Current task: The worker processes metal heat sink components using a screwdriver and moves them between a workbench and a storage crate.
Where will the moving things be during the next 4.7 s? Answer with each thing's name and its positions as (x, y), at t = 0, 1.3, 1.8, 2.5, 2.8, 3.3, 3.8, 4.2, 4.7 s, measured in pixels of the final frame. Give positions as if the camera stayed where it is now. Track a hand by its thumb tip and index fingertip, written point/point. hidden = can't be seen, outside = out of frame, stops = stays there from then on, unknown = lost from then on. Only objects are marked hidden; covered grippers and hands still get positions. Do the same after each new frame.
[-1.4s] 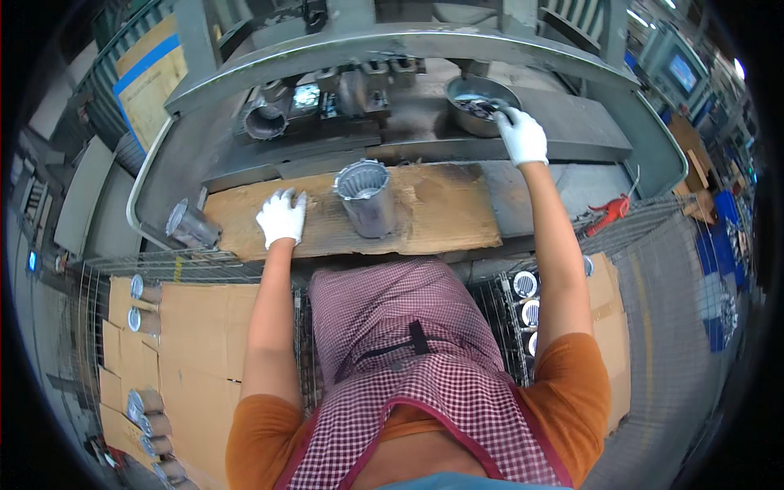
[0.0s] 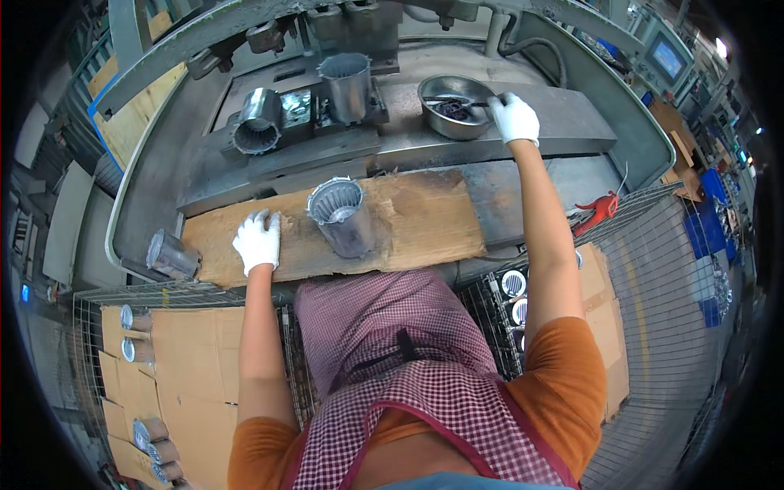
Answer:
finned metal heat sink: (342, 217) (433, 283) (490, 304) (586, 288) (572, 289) hidden hidden hidden hidden
finned metal heat sink: (173, 256) (173, 256) (173, 256) (173, 256) (173, 256) (173, 256) (175, 247) (242, 207) (287, 220)
left hand: (276, 217)/(264, 212) (424, 327)/(418, 301) (421, 256)/(393, 206) (375, 245)/(371, 216) (376, 243)/(372, 216) (409, 240)/(391, 215) (183, 219)/(168, 215) (245, 224)/(240, 216) (213, 263)/(197, 250)
right hand: (492, 99)/(497, 103) (476, 259)/(459, 247) (527, 305)/(505, 296) (583, 282)/(602, 282) (567, 293)/(576, 295) (606, 216)/(620, 208) (560, 179)/(563, 175) (565, 164)/(569, 162) (561, 187)/(569, 187)

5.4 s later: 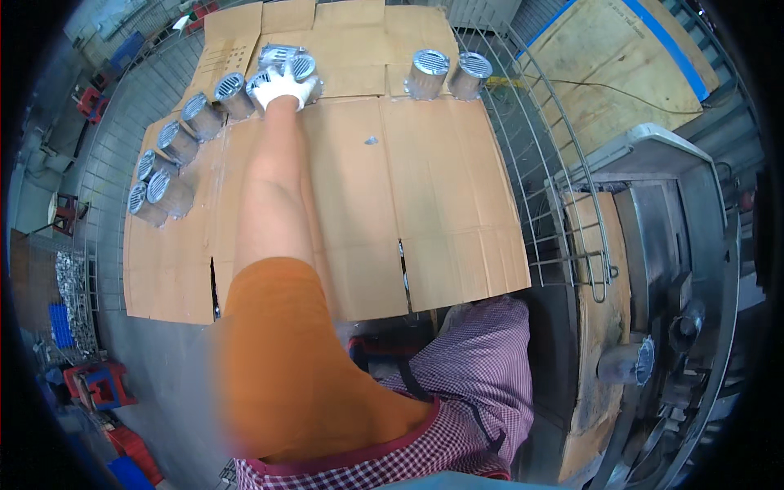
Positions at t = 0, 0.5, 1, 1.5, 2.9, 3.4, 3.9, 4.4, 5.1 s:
finned metal heat sink: (626, 363) (626, 363) (626, 363) (626, 363) (626, 363) (625, 313) (622, 281) stops
finned metal heat sink: (263, 91) (271, 113) (291, 107) (305, 124) (588, 158) stops
finned metal heat sink: (303, 75) (323, 99) (340, 102) (362, 121) (628, 234) stops
left hand: (316, 79)/(289, 60) (320, 111)/(306, 104) (321, 86)/(319, 77) (344, 122)/(341, 123) (629, 293)/(654, 279) (613, 304)/(625, 293) (643, 334)/(658, 324) (610, 339)/(620, 321) (616, 334)/(631, 315)
right hand: (559, 489)/outside outside outside outside outside stops

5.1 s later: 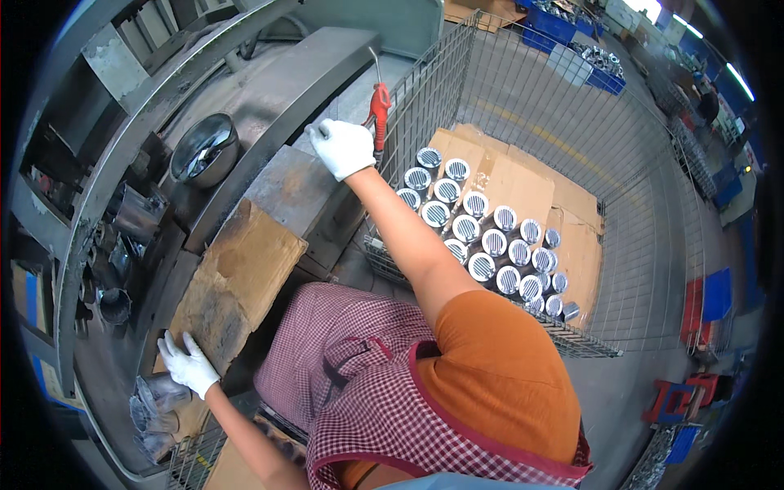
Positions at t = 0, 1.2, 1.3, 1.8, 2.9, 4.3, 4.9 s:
finned metal heat sink: (163, 391) (163, 391) (163, 391) (163, 391) (163, 391) (170, 385) (100, 323)
finned metal heat sink: (137, 213) (137, 213) (137, 213) (137, 213) (198, 307) stops
finned metal heat sink: (113, 301) (113, 301) (113, 301) (113, 301) (102, 328) (116, 244) (123, 250)
left hand: (182, 336)/(164, 335) (190, 336)/(169, 330) (186, 336)/(165, 331) (203, 329)/(192, 329) (110, 304)/(115, 314) (148, 365)/(151, 373) (105, 309)/(105, 310)
right hand: (309, 129)/(324, 139) (307, 129)/(321, 138) (305, 130)/(319, 138) (272, 151)/(278, 140) (207, 325)/(201, 308) (138, 255)/(147, 236) (314, 128)/(325, 121)

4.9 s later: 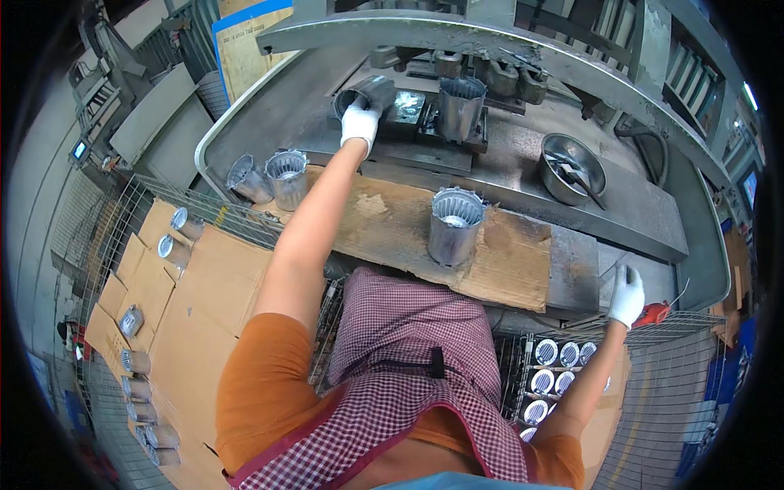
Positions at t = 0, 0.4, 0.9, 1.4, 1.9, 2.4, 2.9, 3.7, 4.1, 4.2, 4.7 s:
finned metal heat sink: (454, 225) (454, 225) (447, 211) (512, 260) (500, 245) (490, 243) (471, 233) (441, 223) stops
red air blow gun: (653, 314) (653, 314) (648, 291) (522, 295) (516, 290) (514, 301) (564, 296) (650, 316) stops
left hand: (381, 100)/(374, 98) (394, 124)/(369, 117) (448, 212)/(436, 173) (497, 261)/(521, 241) (500, 257)/(507, 237) (487, 263)/(495, 241) (478, 261)/(469, 234) (368, 177)/(347, 165) (377, 198)/(364, 193) (375, 195)/(363, 188) (376, 198)/(367, 195)
right hand: (620, 263)/(625, 266) (621, 264)/(625, 271) (635, 286)/(643, 282) (502, 299)/(503, 305) (500, 300)/(508, 293) (493, 311)/(513, 305) (544, 297)/(554, 289) (633, 283)/(638, 283) (629, 275)/(626, 284) (628, 275)/(625, 285) (613, 232)/(633, 228)

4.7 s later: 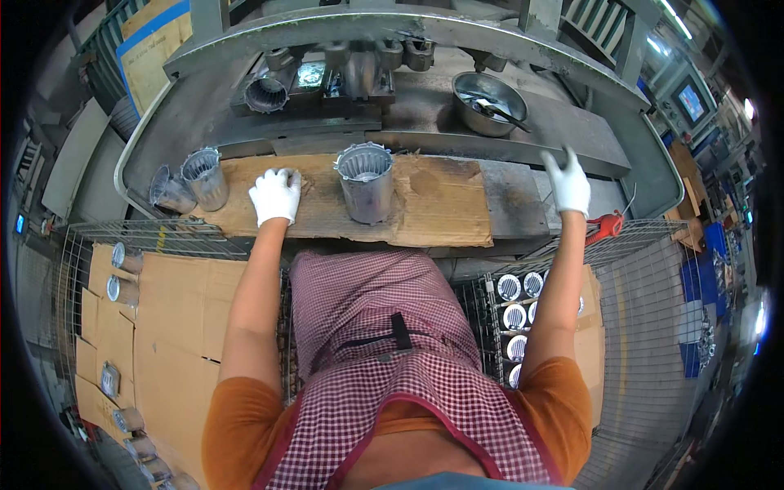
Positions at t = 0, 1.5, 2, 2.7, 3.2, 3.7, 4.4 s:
finned metal heat sink: (365, 183) (366, 182) (418, 245) (485, 289) (588, 328) (571, 338) hidden
left hand: (296, 175)/(287, 174) (363, 187)/(341, 165) (405, 278)/(399, 248) (478, 303)/(486, 240) (559, 250)/(555, 210) (547, 242)/(548, 210) (530, 250)/(530, 224)
right hand: (545, 155)/(565, 148) (511, 115)/(523, 111) (514, 211)/(531, 192) (534, 294)/(502, 280) (586, 322)/(607, 328) (564, 330)/(576, 333) (571, 206)/(575, 196)

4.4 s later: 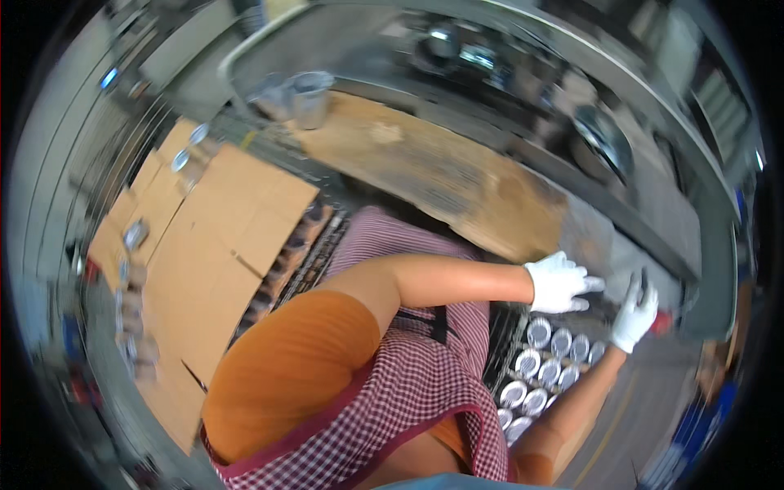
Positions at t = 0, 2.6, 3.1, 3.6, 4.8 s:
left hand: (582, 303)/(594, 279) (455, 151)/(447, 138) (457, 146)/(448, 135) (455, 145)/(445, 141) (443, 151)/(436, 142)

